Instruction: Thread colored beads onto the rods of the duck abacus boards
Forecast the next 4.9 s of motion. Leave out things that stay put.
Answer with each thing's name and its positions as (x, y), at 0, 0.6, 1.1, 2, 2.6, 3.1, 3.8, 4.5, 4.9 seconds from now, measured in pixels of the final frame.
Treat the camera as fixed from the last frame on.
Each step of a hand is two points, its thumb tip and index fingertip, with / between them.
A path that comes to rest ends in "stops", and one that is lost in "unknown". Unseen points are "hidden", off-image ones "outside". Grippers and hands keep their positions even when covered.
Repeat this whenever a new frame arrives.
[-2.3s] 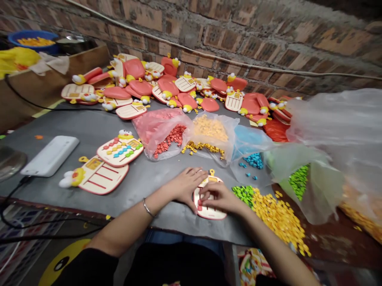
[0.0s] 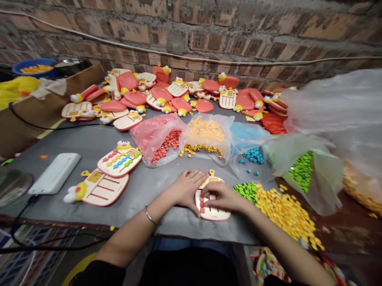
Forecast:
red bead: hidden hidden (228, 173) (202, 194) (202, 194) (202, 194) (202, 194) (202, 194) hidden
yellow bead: hidden hidden hidden hidden hidden (213, 154) (221, 185) (209, 209) (209, 209)
left hand: (204, 215)/(210, 176) (204, 214)/(210, 178) (204, 213)/(210, 176) (204, 212)/(210, 177) (204, 211)/(210, 177) (204, 215)/(211, 177) (204, 215)/(212, 183) (203, 217)/(213, 182) (208, 222)/(215, 185)
right hand: (202, 201)/(203, 198) (170, 147)/(170, 149) (229, 176)/(226, 176) (203, 194)/(202, 192) (208, 150)/(207, 151) (215, 157)/(212, 157) (223, 188)/(221, 191) (212, 158)/(207, 158) (208, 149)/(206, 149)

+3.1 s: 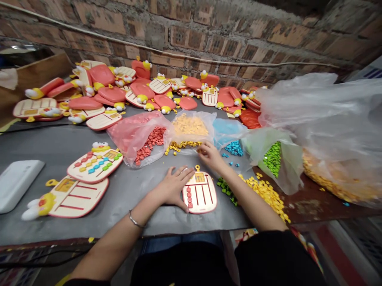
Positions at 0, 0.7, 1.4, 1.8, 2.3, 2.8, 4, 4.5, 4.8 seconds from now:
yellow bead: (198, 150) (207, 179) (195, 202) stops
yellow bead: hidden hidden hidden hidden (207, 173) (201, 180) (194, 196) stops
yellow bead: hidden hidden hidden hidden hidden hidden hidden (198, 180) (193, 191)
left hand: (191, 210)/(197, 172) (191, 210)/(198, 178) (190, 212)/(199, 177) (195, 216)/(201, 180) (192, 213)/(198, 177) stops
right hand: (199, 153)/(197, 153) (209, 181)/(206, 185) (197, 154)/(193, 154) (193, 145)/(192, 146) (209, 174)/(205, 174) (202, 182)/(200, 183) (205, 170)/(201, 170) (200, 183)/(198, 178) (196, 183)/(195, 178)

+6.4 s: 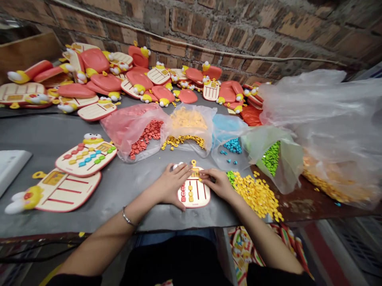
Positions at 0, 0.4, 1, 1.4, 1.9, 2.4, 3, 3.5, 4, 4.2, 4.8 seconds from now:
yellow bead: (200, 175) (188, 183) (188, 183) (188, 183) (188, 183) hidden hidden hidden hidden hidden hidden
blue bead: hidden hidden (220, 152) (222, 155) (200, 172) (194, 179) (195, 200) stops
blue bead: hidden hidden hidden hidden hidden hidden (226, 157) (213, 169) (194, 187) (195, 194) (195, 194)
right hand: (199, 179)/(196, 173) (202, 168)/(199, 165) (220, 153)/(216, 149) (222, 156)/(221, 157) (201, 174)/(201, 179) (195, 180)/(194, 178) (229, 160)/(227, 159) (200, 171)/(196, 172) (194, 188)/(192, 182) (220, 171)/(218, 169) (212, 169)/(207, 170)

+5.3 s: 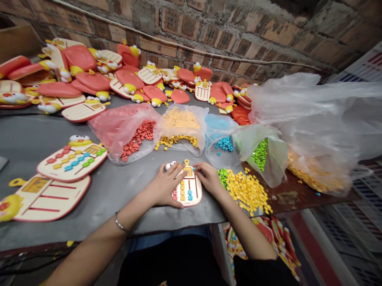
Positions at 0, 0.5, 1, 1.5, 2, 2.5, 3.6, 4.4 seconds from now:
blue bead: (195, 169) (195, 170) (192, 179) (190, 188) (190, 188) (190, 188) (190, 188) hidden
blue bead: hidden hidden hidden hidden (198, 169) (196, 172) (189, 184) hidden
right hand: (196, 171)/(194, 174) (195, 172)/(192, 173) (192, 180)/(187, 182) (219, 155)/(215, 153) (199, 170)/(198, 169) (197, 173)/(192, 170) (220, 173)/(217, 172) (203, 179)/(201, 179)

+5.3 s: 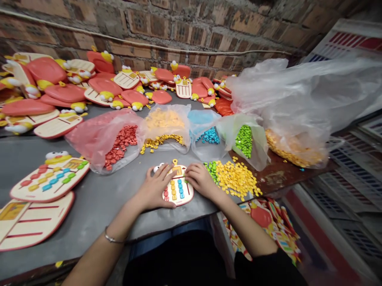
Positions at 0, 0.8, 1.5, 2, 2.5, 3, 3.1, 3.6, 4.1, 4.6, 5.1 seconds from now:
green bead: hidden hidden hidden (184, 170) (186, 180) stops
right hand: (186, 177)/(185, 179) (198, 162)/(195, 165) (196, 169)/(193, 170) (183, 170)/(182, 172) (222, 173)/(217, 172) (236, 157)/(234, 158) (235, 157)/(233, 159) (196, 179)/(194, 182) (198, 179)/(195, 182) (184, 167)/(183, 171) (183, 170)/(182, 166)

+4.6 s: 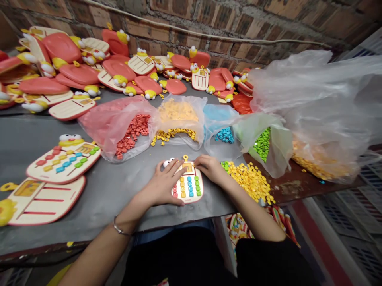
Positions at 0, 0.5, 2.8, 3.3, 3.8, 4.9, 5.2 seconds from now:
cream and red duck abacus board: (148, 85) (148, 85) (148, 85) (148, 85) (145, 83) (186, 176) (186, 176)
left hand: (184, 204)/(187, 169) (183, 204)/(187, 169) (179, 180)/(182, 165) (180, 182)/(181, 166) (181, 178)/(179, 163) (180, 176)/(178, 167) (180, 181)/(175, 165)

